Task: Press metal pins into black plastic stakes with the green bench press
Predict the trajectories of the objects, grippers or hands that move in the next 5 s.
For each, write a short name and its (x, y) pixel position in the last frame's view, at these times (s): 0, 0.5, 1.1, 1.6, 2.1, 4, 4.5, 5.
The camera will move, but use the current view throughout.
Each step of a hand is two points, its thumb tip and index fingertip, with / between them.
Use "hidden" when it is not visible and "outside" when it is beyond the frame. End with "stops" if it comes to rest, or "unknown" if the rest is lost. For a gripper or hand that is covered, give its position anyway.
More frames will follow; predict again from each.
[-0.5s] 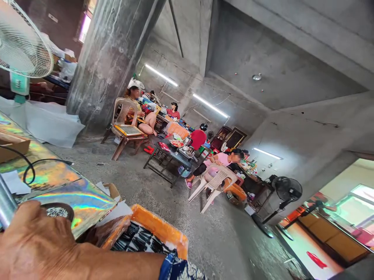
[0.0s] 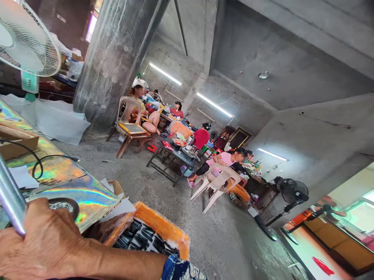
steel press lever with red knob: hidden (13, 206) (2, 219) outside (10, 210) hidden (44, 213) (44, 213)

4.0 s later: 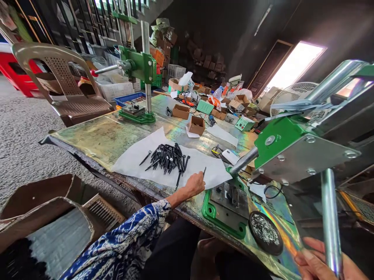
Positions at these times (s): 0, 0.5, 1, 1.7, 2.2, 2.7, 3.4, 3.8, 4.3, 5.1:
black plastic stake: (204, 173) (202, 180) stops
black plastic stake: hidden hidden hidden (195, 173) (192, 176) (195, 177) (222, 200) (238, 217) (243, 228) (234, 218)
left hand: (202, 183)/(201, 179) (191, 166)/(193, 163) (189, 163)/(190, 157) (197, 180)/(195, 178) (196, 182)/(193, 181) (204, 184)/(198, 181) (236, 212)/(227, 209) (253, 228)/(240, 223) (259, 239)/(245, 232) (251, 233)/(240, 226)

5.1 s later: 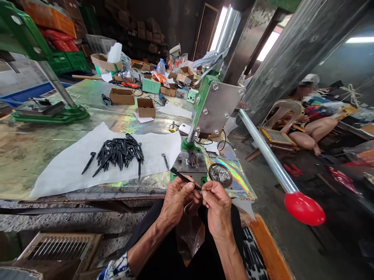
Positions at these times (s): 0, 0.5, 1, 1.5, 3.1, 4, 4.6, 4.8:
steel press lever with red knob: (276, 166) (276, 166) (276, 166) (275, 167) hidden (239, 155) stops
black plastic stake: (186, 179) (182, 167) (186, 149) (187, 150) (194, 150) stops
left hand: (198, 183)/(193, 182) (191, 170)/(189, 172) (189, 154)/(190, 154) (190, 154)/(190, 154) (192, 156)/(194, 156) stops
right hand: (203, 189)/(203, 188) (193, 172)/(196, 173) (225, 171)/(226, 170) (296, 178)/(276, 172) unknown

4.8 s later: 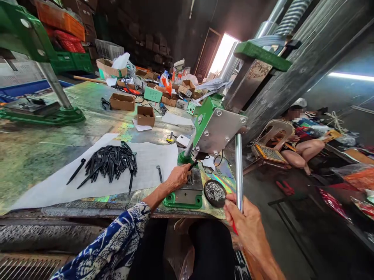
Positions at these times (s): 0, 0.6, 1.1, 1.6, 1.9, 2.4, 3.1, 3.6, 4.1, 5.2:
steel press lever with red knob: (239, 179) (238, 178) (238, 180) (243, 183) (243, 183) (243, 181) (244, 183) (244, 184) (252, 189) (278, 199)
black plastic stake: (192, 166) (192, 166) (193, 165) (195, 167) (192, 165) (160, 166) (158, 174) stops
black plastic stake: (131, 183) (131, 183) (131, 183) (131, 183) (131, 183) (131, 183) (131, 183) hidden hidden (148, 187)
left hand: (189, 172)/(191, 172) (189, 172)/(191, 172) (189, 173)/(191, 171) (188, 176)/(191, 171) (188, 175)/(191, 171) (168, 172)/(165, 173) (159, 178)/(160, 182) (130, 183)/(131, 178) (129, 185)/(132, 180) (156, 192)/(154, 192)
right hand: (225, 198)/(227, 199) (224, 197)/(226, 197) (227, 199)/(228, 198) (231, 203)/(233, 201) (229, 202)/(232, 200) (229, 206)/(233, 202) (229, 207)/(234, 202) (228, 207)/(232, 204) (248, 213)/(250, 201) (218, 198)/(219, 200)

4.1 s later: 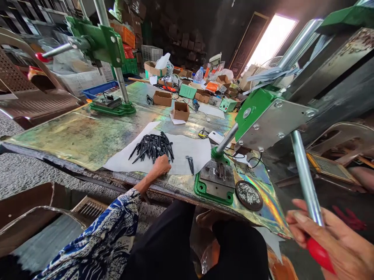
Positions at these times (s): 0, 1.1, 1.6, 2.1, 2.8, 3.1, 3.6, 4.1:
steel press lever with red knob: (309, 193) (354, 209) stops
black plastic stake: hidden (183, 172) (181, 171) (197, 175) (217, 192) (218, 194) (217, 190) (215, 174)
left hand: (167, 168)/(168, 164) (191, 177)/(188, 177) (189, 175)/(185, 175) (209, 179)/(203, 179) (225, 195)/(221, 193) (227, 197)/(221, 194) (228, 196)/(225, 195) (220, 177)/(220, 178)
right hand: (302, 216)/(302, 206) (250, 199)/(251, 201) (252, 198)/(251, 200) (254, 197)/(253, 202) (238, 208)/(233, 214) (236, 209)/(234, 215) (231, 208)/(230, 216) (223, 186)/(220, 186)

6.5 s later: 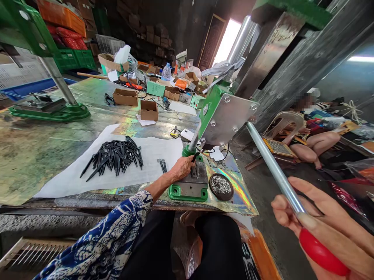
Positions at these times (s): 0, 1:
steel press lever with red knob: (286, 189) (245, 173)
right hand: (310, 214)/(296, 187) (227, 192)/(229, 188)

